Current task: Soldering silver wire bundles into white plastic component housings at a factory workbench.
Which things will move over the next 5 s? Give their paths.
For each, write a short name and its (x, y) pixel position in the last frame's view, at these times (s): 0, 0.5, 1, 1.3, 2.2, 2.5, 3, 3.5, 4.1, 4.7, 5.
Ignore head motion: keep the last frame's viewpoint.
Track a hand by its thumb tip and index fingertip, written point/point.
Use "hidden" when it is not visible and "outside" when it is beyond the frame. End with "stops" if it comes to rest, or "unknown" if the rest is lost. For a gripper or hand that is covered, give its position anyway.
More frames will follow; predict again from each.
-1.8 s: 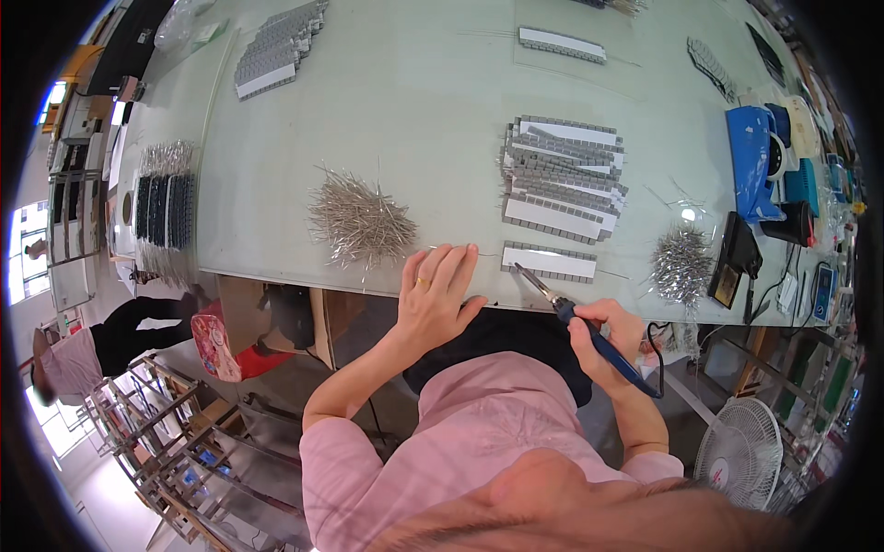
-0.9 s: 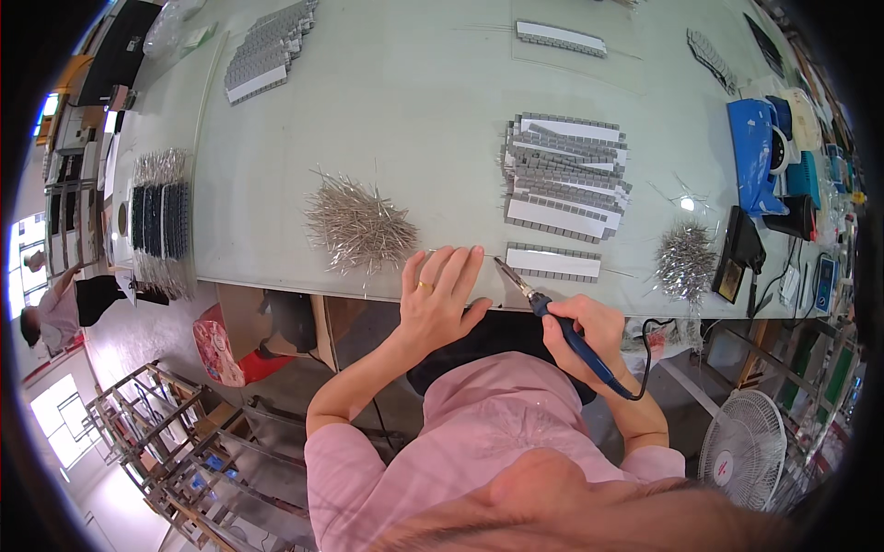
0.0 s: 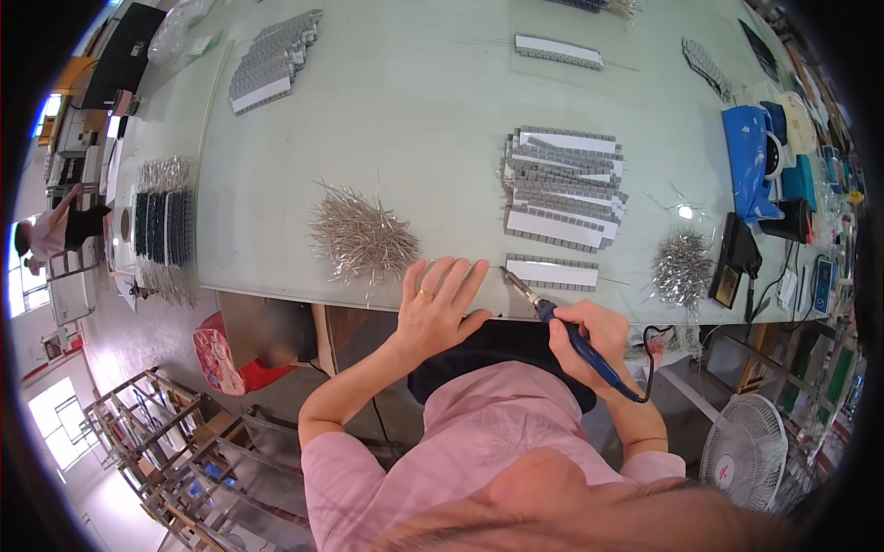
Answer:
blue-handled soldering iron: (561, 323) (559, 323) (557, 320) (554, 323) (656, 304) (670, 287) (657, 286) (669, 294) (635, 304) (692, 294) (692, 289)
white strip with gray edges: (552, 272) (552, 272) (552, 272) (552, 272) (556, 303) (572, 262) (553, 49) (561, 51) stops
white strip with gray edges: (554, 229) (554, 229) (554, 229) (554, 229) (554, 229) (554, 229) (554, 229) (552, 239) (542, 270) stops
left hand: (482, 309)/(482, 264) (484, 309)/(485, 265) (484, 308)/(486, 264) (484, 308)/(484, 264) (537, 319)/(553, 299) (534, 268)/(559, 250) (539, 52)/(551, 40) (531, 295)/(552, 249) (523, 320)/(539, 276) (571, 342)/(597, 299) (631, 320)/(656, 284)
right hand: (554, 321)/(561, 315) (552, 319)/(559, 314) (553, 319)/(559, 313) (549, 323)/(556, 318) (657, 304)/(660, 296) (674, 287)/(676, 283) (656, 290)/(663, 282) (659, 299)/(676, 294) (618, 304)/(640, 304) (681, 289)/(700, 289) (686, 285)/(702, 282)

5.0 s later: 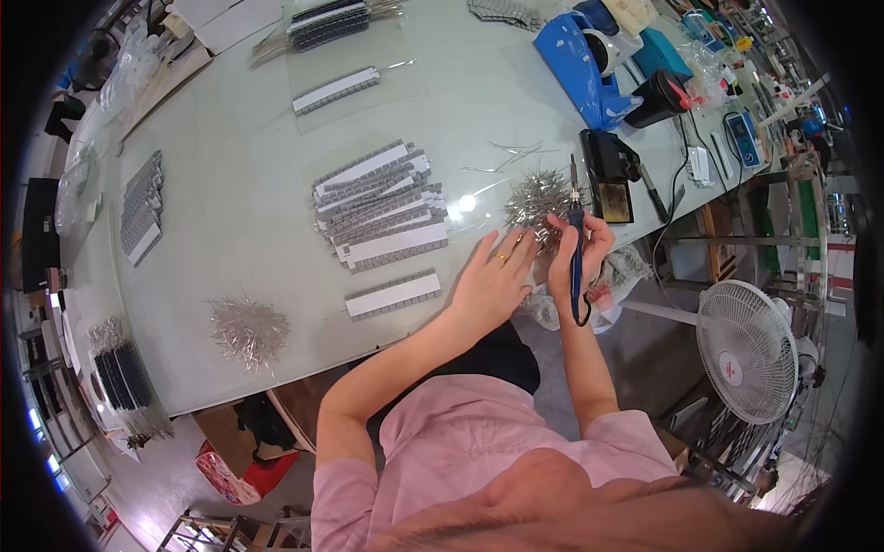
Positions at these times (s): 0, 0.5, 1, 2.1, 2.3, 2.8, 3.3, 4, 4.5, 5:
blue-handled soldering iron: (576, 228) (567, 232) (537, 296) (518, 290) (535, 306) (526, 316) (534, 300) (519, 315) (517, 300) (499, 305)
white strip with gray edges: (392, 294) (392, 294) (407, 296) stops
small bunch of silver wires: (529, 244) (484, 263) stops
left hand: (528, 290)/(533, 245) (449, 325)/(470, 283) (416, 343)/(412, 302) (418, 338)/(415, 299) (418, 338)/(417, 300) (418, 337)/(415, 301) (419, 339)/(416, 300) (422, 338)/(420, 298) (310, 328)/(277, 304) (353, 338)/(324, 308)
right hand: (567, 228)/(584, 215) (554, 236)/(575, 220) (533, 302)/(541, 290) (503, 308)/(527, 287) (540, 308)/(543, 292) (524, 315)/(525, 306) (534, 291)/(531, 293) (519, 312)/(521, 303) (517, 303)/(524, 296) (501, 309)/(506, 301)

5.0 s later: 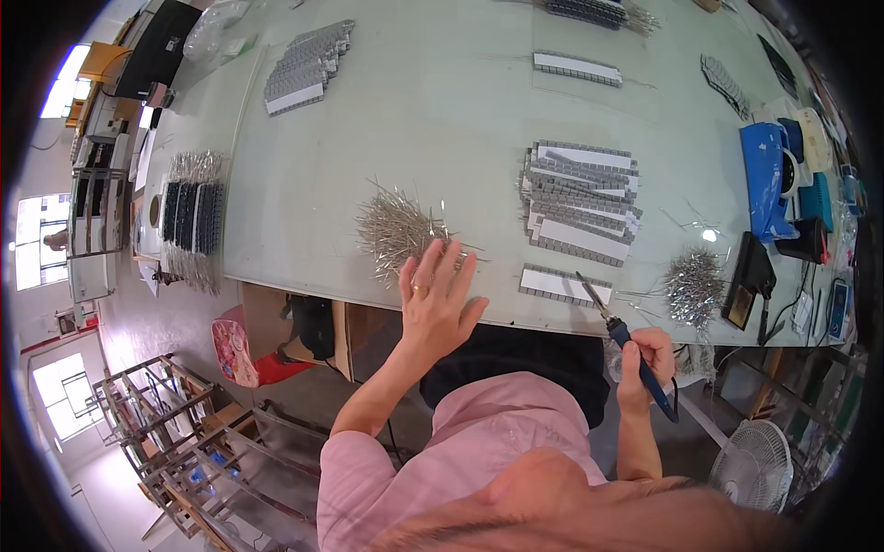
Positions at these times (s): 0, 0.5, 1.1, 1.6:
blue-handled soldering iron: (626, 339) (588, 337) (575, 328) (576, 327)
thin silver wire: (467, 255) (500, 274) stops
left hand: (479, 299)/(471, 256) (492, 312)/(492, 270) unknown
right hand: (626, 344)/(633, 339) (585, 340)/(596, 333) (573, 328)/(581, 325) (569, 328)/(580, 322)

